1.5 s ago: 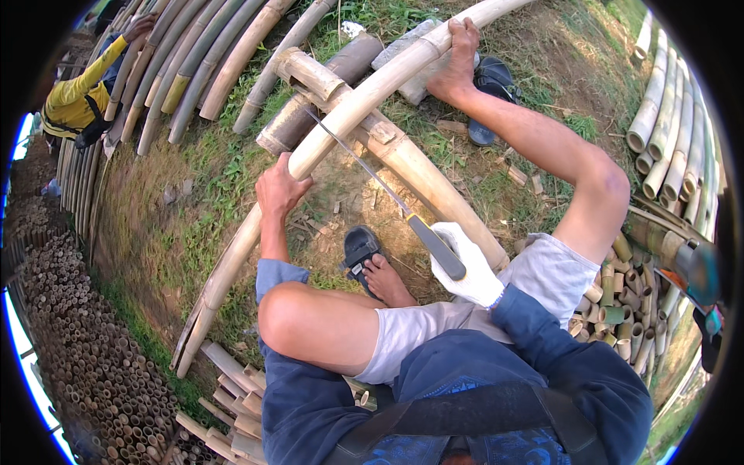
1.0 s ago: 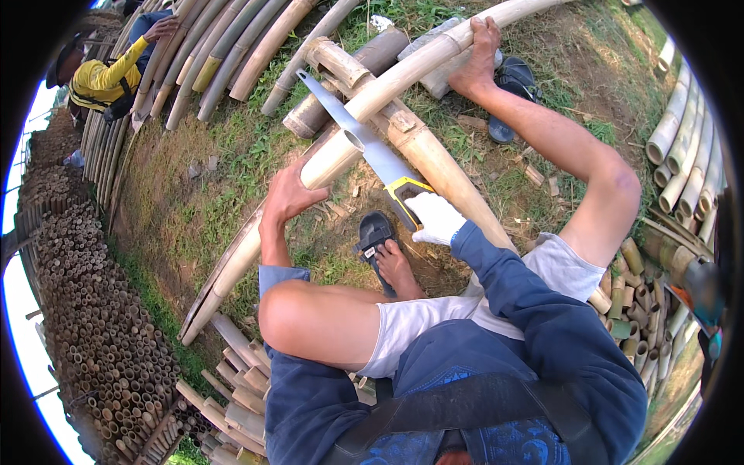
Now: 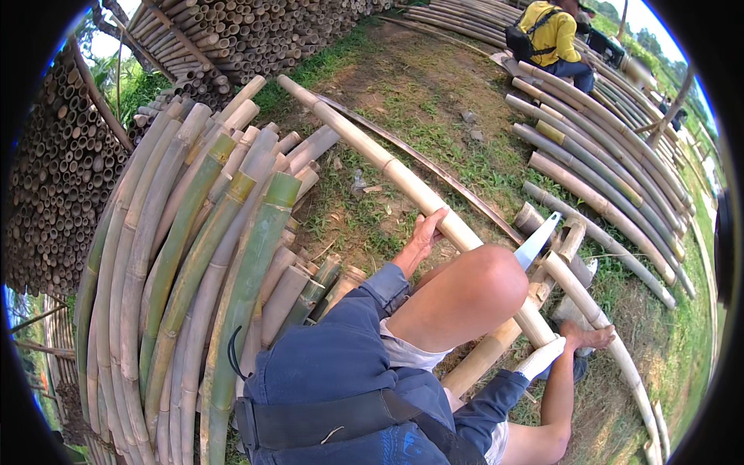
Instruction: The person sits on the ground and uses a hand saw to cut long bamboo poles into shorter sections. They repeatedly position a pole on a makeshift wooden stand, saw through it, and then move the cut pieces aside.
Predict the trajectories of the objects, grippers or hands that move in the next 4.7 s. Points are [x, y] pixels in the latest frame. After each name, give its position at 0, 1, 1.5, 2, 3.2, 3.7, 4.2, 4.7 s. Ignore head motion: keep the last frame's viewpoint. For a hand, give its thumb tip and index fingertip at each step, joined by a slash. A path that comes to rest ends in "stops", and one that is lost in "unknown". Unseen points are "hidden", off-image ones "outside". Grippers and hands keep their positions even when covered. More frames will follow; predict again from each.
long pale bamboo pole: [599, 320] [599, 320] [599, 320] [599, 320] [575, 295] [545, 275] [541, 267] [553, 278]
cut bamboo section: [413, 186] [85, 205] [79, 231] hidden hidden hidden hidden hidden
left hand: [444, 208]/[442, 210] [99, 129]/[102, 132] [443, 221]/[448, 202] [530, 254]/[539, 238] [451, 146]/[452, 134] [465, 208]/[471, 209] [513, 209]/[506, 209] [502, 225]/[495, 220]
right hand: [607, 313]/[602, 308] [425, 173]/[404, 150] [600, 337]/[601, 321] [518, 390]/[517, 385] [504, 340]/[507, 335] [500, 338]/[504, 331] [502, 333]/[504, 328] [507, 327]/[508, 323]

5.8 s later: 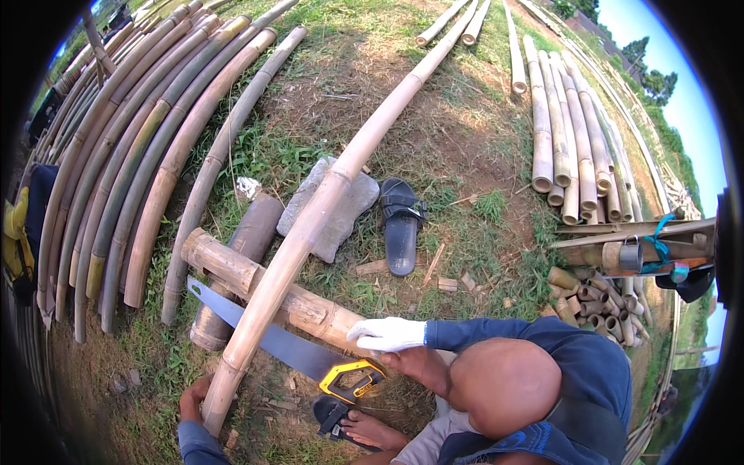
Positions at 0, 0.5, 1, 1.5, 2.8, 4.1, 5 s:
split bamboo measuring strip: hidden [187, 354] [114, 339] [210, 461] [209, 382] outside outside
left hand: [226, 389]/[224, 377] [187, 386]/[176, 384] [121, 359]/[111, 355] [293, 338]/[274, 322] [292, 276]/[273, 256] [204, 454]/[183, 443] [338, 372]/[334, 377]
right hand: [377, 357]/[360, 341] [365, 354]/[348, 340] [353, 347]/[334, 332] [341, 283]/[285, 284] [385, 151]/[365, 137] [384, 407]/[358, 400] [380, 401]/[361, 390]

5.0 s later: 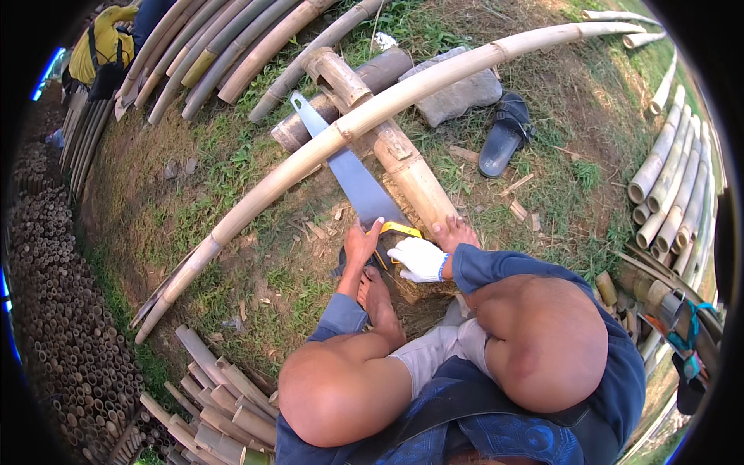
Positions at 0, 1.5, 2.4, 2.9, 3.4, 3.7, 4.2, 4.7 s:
hand saw with yellow and black handle: [360, 188] [638, 315] [348, 183] [386, 234] [368, 216] [330, 146] [352, 242] [370, 207]
long pale bamboo pole: [355, 122] [429, 83] [365, 109] [361, 114] [352, 112] [367, 106] stops
left hand: [383, 229]/[376, 234] [350, 133]/[333, 114] [320, 161]/[303, 143] [320, 163]/[304, 141] [317, 162]/[299, 144] [323, 158]/[304, 140] [322, 158]/[304, 140] [314, 165]/[296, 145]
right hand: [403, 276]/[393, 256] [632, 387]/[660, 363] [359, 237]/[370, 205] [405, 293]/[411, 255] [389, 281]/[397, 242] [342, 196]/[350, 162] [381, 332]/[383, 288] [387, 265]/[391, 228]

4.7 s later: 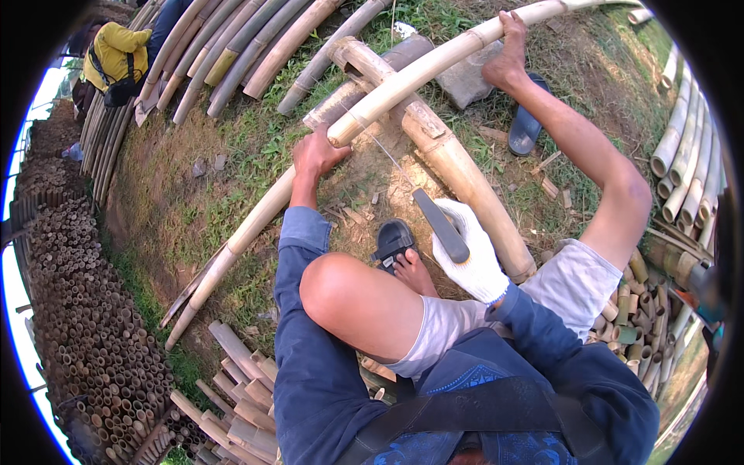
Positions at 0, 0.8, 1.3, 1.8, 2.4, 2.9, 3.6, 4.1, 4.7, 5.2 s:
hand saw with yellow and black handle: [409, 184] [363, 124] [387, 116] [422, 134] [464, 189] [471, 201] [424, 164] [486, 206] [457, 199] [483, 226]
long pale bamboo pole: [389, 93] [389, 95] [415, 88] [464, 71] [420, 98] [442, 80] [449, 74] [483, 79] [460, 66] [472, 63]
left hand: [347, 150]/[327, 132] [352, 149]/[335, 130] [370, 145]/[349, 129] [388, 147]/[367, 130] [390, 150]/[365, 133] [399, 147]/[378, 129] [379, 153]/[356, 139] [388, 153]/[368, 138] [375, 156]/[355, 139] [378, 158]/[358, 143]
right hand: [430, 241]/[433, 203] [380, 158]/[381, 127] [402, 158]/[403, 126] [427, 165]/[430, 130] [483, 237]/[484, 198] [504, 274]/[512, 229] [443, 208]/[442, 167] [494, 265]/[499, 222] [476, 251]/[477, 208] [499, 288]/[500, 246]

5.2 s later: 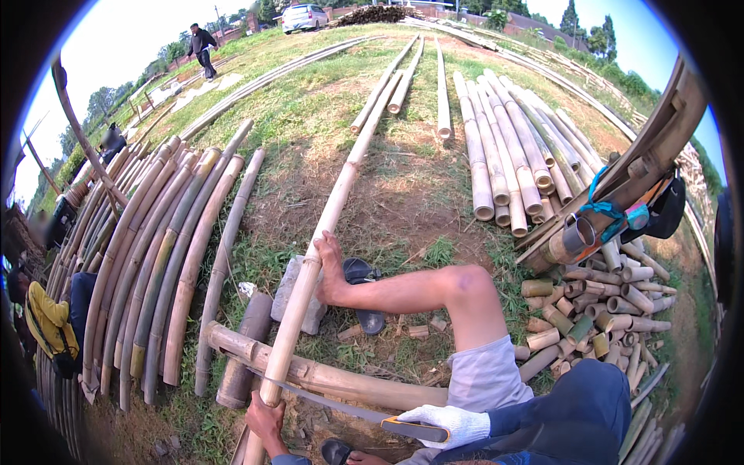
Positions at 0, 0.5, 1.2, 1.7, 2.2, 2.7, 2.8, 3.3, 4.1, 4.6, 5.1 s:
hand saw with yellow and black handle: [366, 415] [328, 403] [375, 410] [298, 384] [283, 380] [304, 384] [304, 385] [378, 405] [352, 407] [374, 410] [349, 406]
long pale bamboo pole: [302, 291] [293, 314] [296, 332] [295, 340] [298, 332] [300, 325] [299, 324] [303, 324] [297, 345] [300, 333] [298, 335]
left hand: [282, 403]/[262, 399] [278, 405]/[257, 401] [284, 400]/[263, 394] [288, 400]/[268, 393] [295, 385]/[274, 377] [292, 385]/[274, 376] [291, 385]/[273, 377] [296, 383]/[279, 377] [291, 391]/[276, 387] [293, 389]/[273, 378] [288, 388]/[269, 380]
right hand: [413, 440]/[388, 418] [372, 432]/[350, 409] [410, 430]/[389, 409] [324, 405]/[308, 382] [317, 402]/[302, 379] [344, 407]/[328, 385] [341, 407]/[324, 385] [429, 424]/[411, 406] [409, 427]/[390, 408] [418, 427]/[400, 410] [397, 426]/[377, 406]

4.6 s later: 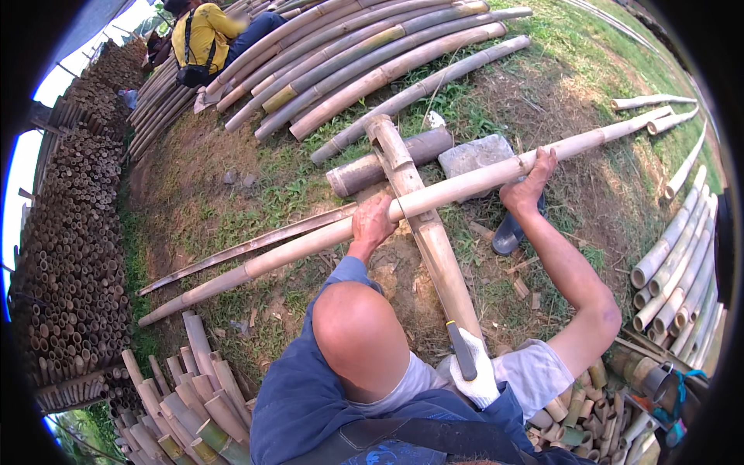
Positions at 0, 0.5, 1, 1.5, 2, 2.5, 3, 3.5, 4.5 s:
hand saw with yellow and black handle: [442, 305] [430, 280] [436, 295] [438, 300] [431, 269] [424, 280] [421, 290] [428, 297] [444, 320]
long pale bamboo pole: [448, 191] [446, 190] [442, 187] [452, 189] [460, 189] [506, 159] [506, 159] [532, 164] [590, 211]
cut bamboo section: hidden hidden hidden hidden hidden [269, 271] [271, 272] [283, 262] [283, 262]
left hand: [396, 223]/[391, 202] [394, 220]/[387, 200] [388, 214]/[384, 193] [399, 220]/[392, 204] [398, 221]/[393, 204] [387, 222]/[381, 205] [384, 235]/[375, 207] [410, 218]/[403, 189] [369, 341]/[359, 300]
right hand: [449, 352]/[458, 326] [439, 334]/[448, 304] [442, 354]/[451, 323] [451, 361]/[463, 329] [440, 322]/[449, 294] [436, 336]/[446, 309] [421, 362]/[426, 334] [428, 345]/[433, 322] [516, 235]/[499, 225]

